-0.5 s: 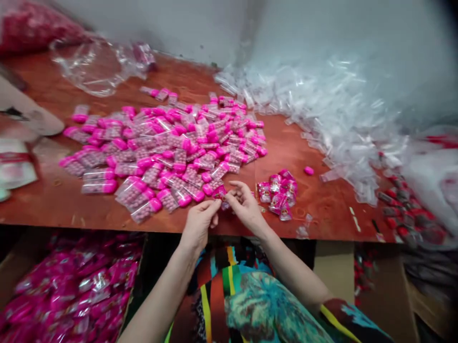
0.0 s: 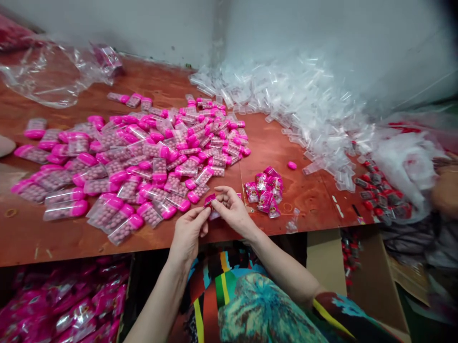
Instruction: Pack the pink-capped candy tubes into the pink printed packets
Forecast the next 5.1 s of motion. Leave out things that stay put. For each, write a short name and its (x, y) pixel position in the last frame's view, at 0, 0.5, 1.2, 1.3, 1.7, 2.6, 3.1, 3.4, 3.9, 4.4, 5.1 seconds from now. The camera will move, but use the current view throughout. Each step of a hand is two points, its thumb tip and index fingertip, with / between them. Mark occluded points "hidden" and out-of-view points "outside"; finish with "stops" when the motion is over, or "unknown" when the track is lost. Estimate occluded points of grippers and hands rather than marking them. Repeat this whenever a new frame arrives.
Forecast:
pink printed packet: (211, 200) (200, 200) (194, 191) (200, 192) (201, 196) (218, 201) (220, 204) (218, 203) (224, 202) (253, 189) (252, 190)
pink-capped candy tube: (204, 176) (205, 174) (215, 208) (215, 207) (217, 212) (225, 208) (227, 210) (227, 212) (230, 209) (255, 193) hidden
left hand: (214, 207)/(210, 212) (201, 200)/(195, 210) (198, 196)/(192, 206) (201, 195)/(197, 206) (217, 202)/(214, 209) (230, 210)/(228, 218) (234, 214)/(228, 226) (227, 205)/(222, 214) (235, 208)/(230, 217) (239, 210)/(236, 214) (211, 212)/(210, 214)
right hand: (209, 202)/(213, 190) (205, 173)/(212, 168) (213, 209)/(214, 194) (212, 209)/(213, 195) (215, 214)/(217, 194) (224, 212)/(221, 196) (229, 217)/(222, 205) (231, 219)/(222, 202) (236, 216)/(229, 208) (261, 200)/(257, 195) (199, 196)/(197, 193)

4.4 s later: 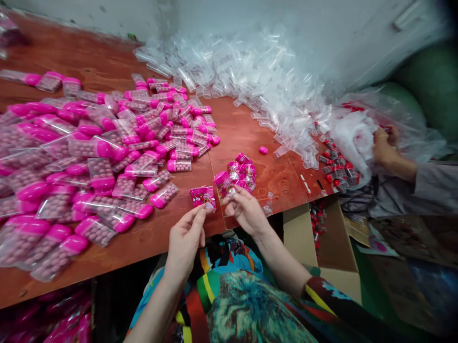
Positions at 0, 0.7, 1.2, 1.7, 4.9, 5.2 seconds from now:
pink printed packet: (203, 197) (203, 197) (200, 197) (177, 205) (171, 218) (170, 219)
pink-capped candy tube: (165, 195) (159, 200) (223, 182) (191, 206) hidden hidden
left hand: (207, 209)/(208, 213) (177, 216)/(179, 217) (209, 209)/(211, 198) (185, 223)/(185, 207) (175, 222)/(182, 229) (174, 222)/(182, 229)
right hand: (231, 193)/(228, 188) (163, 200)/(160, 196) (220, 184)/(221, 182) (190, 213)/(183, 203) unknown

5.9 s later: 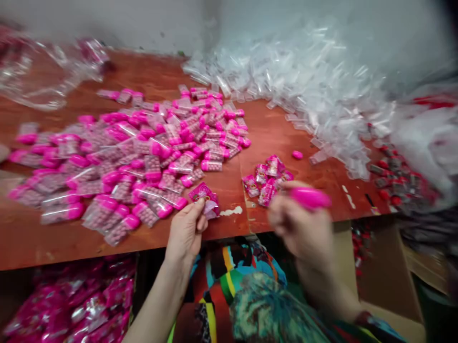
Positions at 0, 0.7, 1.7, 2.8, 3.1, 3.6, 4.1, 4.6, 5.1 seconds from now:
pink printed packet: (204, 197) (212, 201) (208, 204) (211, 201) (211, 200) (222, 207) (248, 183) (241, 179) (241, 179)
pink-capped candy tube: hidden (238, 200) (230, 215) (228, 216) (228, 216) (228, 214) (252, 184) hidden hidden
left hand: (210, 199)/(205, 210) (223, 204)/(216, 215) (206, 196)/(200, 214) (225, 206)/(219, 223) (226, 206)/(222, 225) (237, 216)/(229, 235) (210, 214)/(212, 213) (213, 216)/(217, 215) (216, 209)/(213, 208)

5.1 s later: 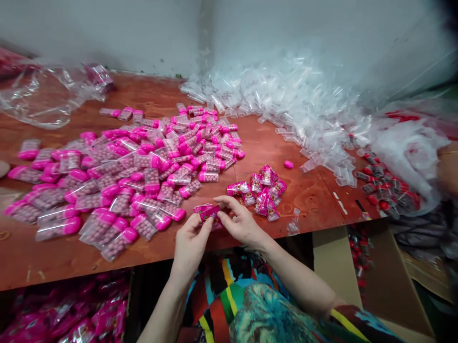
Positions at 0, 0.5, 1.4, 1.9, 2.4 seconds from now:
pink printed packet: (208, 212) (195, 219) (205, 212) (206, 213) (211, 210)
pink-capped candy tube: (190, 189) (189, 190) (224, 204) (233, 217) (224, 226)
left hand: (215, 219)/(212, 218) (194, 220)/(184, 233) (211, 211)/(207, 218) (209, 206)/(205, 216) (220, 211)/(214, 225)
right hand: (218, 215)/(211, 202) (191, 191)/(186, 190) (210, 211)/(218, 203) (232, 208)/(229, 201) (222, 223)/(221, 209)

